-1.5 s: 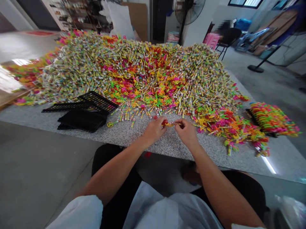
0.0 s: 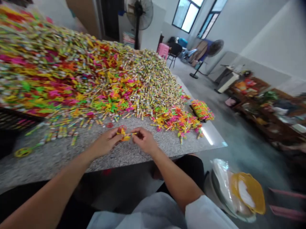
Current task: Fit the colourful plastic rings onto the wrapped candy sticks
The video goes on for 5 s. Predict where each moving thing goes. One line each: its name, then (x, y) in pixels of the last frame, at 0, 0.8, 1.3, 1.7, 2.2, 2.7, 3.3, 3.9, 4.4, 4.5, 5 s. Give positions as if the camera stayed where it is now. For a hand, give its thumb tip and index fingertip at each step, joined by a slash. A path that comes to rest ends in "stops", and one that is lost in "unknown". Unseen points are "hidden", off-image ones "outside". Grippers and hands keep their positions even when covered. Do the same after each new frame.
wrapped candy stick: (132, 134) (134, 143) (138, 140) (173, 115) hidden hidden hidden hidden hidden hidden hidden
yellow plastic ring: (125, 136) (129, 147) (132, 145) hidden hidden hidden hidden hidden hidden hidden hidden
wrapped candy stick: hidden hidden hidden hidden hidden (119, 128) (132, 135) (133, 136) (132, 136) (133, 136) (134, 134)
left hand: (125, 135)/(124, 138) (131, 137)/(127, 145) (132, 136)/(131, 143) (87, 119)/(87, 118) (87, 120)/(90, 121) unknown
right hand: (133, 135)/(132, 132) (134, 145)/(133, 143) (135, 143)/(135, 142) (174, 112)/(169, 115) (116, 121)/(118, 120) (123, 131)/(124, 130) (137, 139)/(136, 137) (137, 140)/(136, 138) (137, 140)/(136, 138) (137, 139)/(137, 138) (138, 138)/(137, 137)

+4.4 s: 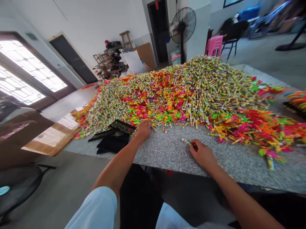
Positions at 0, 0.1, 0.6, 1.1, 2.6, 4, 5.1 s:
wrapped candy stick: (186, 142) (187, 141) (188, 140) (196, 140) (191, 140) (195, 141) (189, 134)
pink plastic ring: hidden hidden (180, 110) (179, 135) (185, 141) (189, 138) hidden
left hand: (150, 128)/(153, 126) (154, 124)/(155, 121) (182, 122)/(182, 114) (174, 136)/(174, 131) (186, 137)/(186, 141) (187, 136)/(188, 141) (174, 131)/(173, 130)
right hand: (191, 146)/(190, 144) (192, 145)/(191, 143) (192, 144)/(191, 143) (197, 143)/(196, 139) (195, 142)/(192, 140) (199, 145)/(195, 140) (187, 135)/(188, 133)

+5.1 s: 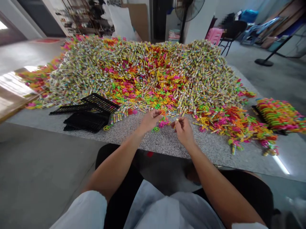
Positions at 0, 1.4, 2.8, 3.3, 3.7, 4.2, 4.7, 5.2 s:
wrapped candy stick: (177, 120) (178, 123) (177, 126) (178, 127) hidden hidden hidden hidden
orange plastic ring: (163, 113) (171, 119) (178, 121) (179, 122) hidden hidden hidden hidden
left hand: (164, 115)/(162, 115) (170, 119)/(167, 119) (177, 126)/(178, 128) (178, 126)/(177, 131) (175, 126)/(173, 121) (164, 113)/(164, 115) (161, 112)/(166, 117) (163, 115)/(163, 117)
right hand: (176, 121)/(176, 120) (177, 123)/(176, 122) (180, 125)/(180, 125) (179, 126)/(179, 128) (195, 112)/(193, 112) (175, 116)/(176, 113) (176, 115)/(178, 111) (176, 117)/(177, 119)

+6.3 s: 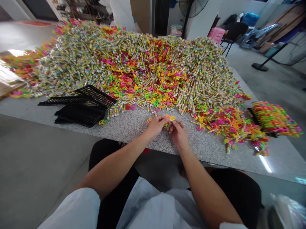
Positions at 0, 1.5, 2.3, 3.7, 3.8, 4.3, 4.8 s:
pink plastic ring: hidden hidden hidden (160, 123) (160, 123) (159, 123) (153, 113)
left hand: (169, 118)/(169, 121) (169, 120)/(168, 124) (173, 120)/(172, 126) (159, 125)/(156, 118) (158, 125)/(156, 118) (157, 126)/(157, 120) (155, 115)/(158, 112)
right hand: (174, 122)/(174, 121) (171, 126)/(170, 125) (175, 122)/(174, 122) (154, 114)/(157, 115) (154, 114)/(157, 115) (154, 116)/(157, 114) (160, 111)/(161, 114)

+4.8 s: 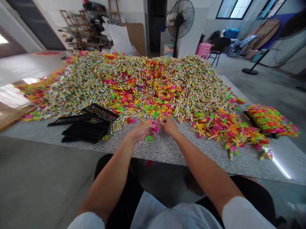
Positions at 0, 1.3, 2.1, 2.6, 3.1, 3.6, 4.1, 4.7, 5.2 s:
pink plastic ring: (154, 125) (167, 125) (168, 125) (171, 125) (212, 118) hidden hidden hidden hidden
wrapped candy stick: (160, 122) (168, 131) (169, 131) (172, 130) (213, 124) hidden hidden hidden hidden
yellow plastic ring: hidden hidden hidden hidden hidden hidden (159, 121) (168, 125) (167, 126)
wrapped candy stick: hidden hidden hidden hidden hidden hidden (173, 126) (170, 133) (170, 133)
left hand: (156, 127)/(158, 123) (164, 123)/(164, 127) (166, 124)/(167, 128) (169, 129)/(169, 134) (154, 121)/(154, 119) (156, 124)/(156, 119) (162, 124)/(160, 125) (167, 128)/(165, 129) (168, 131)/(167, 133)
right hand: (161, 122)/(162, 125) (170, 130)/(169, 132) (172, 130)/(170, 131) (173, 131)/(171, 128) (215, 122)/(211, 122) (170, 124)/(170, 120) (171, 124)/(171, 126) (170, 132)/(171, 131) (171, 131)/(174, 134)

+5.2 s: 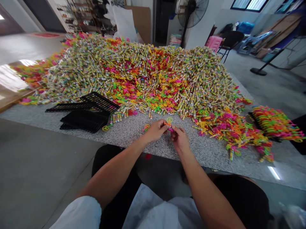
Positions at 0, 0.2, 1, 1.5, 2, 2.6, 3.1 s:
yellow plastic ring: (169, 121) (168, 124) (172, 131) (176, 134) (175, 134) (179, 137) (207, 122)
wrapped candy stick: (172, 128) (171, 130) (176, 136) (180, 137) (182, 137) (185, 141) (213, 121)
left hand: (170, 126)/(168, 128) (169, 129)/(167, 132) (173, 135)/(170, 139) (177, 138)/(174, 139) (177, 138)/(172, 138) (180, 143)/(177, 142) (169, 129)/(170, 123)
right hand: (173, 126)/(175, 129) (173, 129)/(174, 131) (176, 136)/(178, 138) (179, 138)/(182, 139) (180, 137)/(181, 140) (183, 139)/(186, 140) (216, 116)/(211, 118)

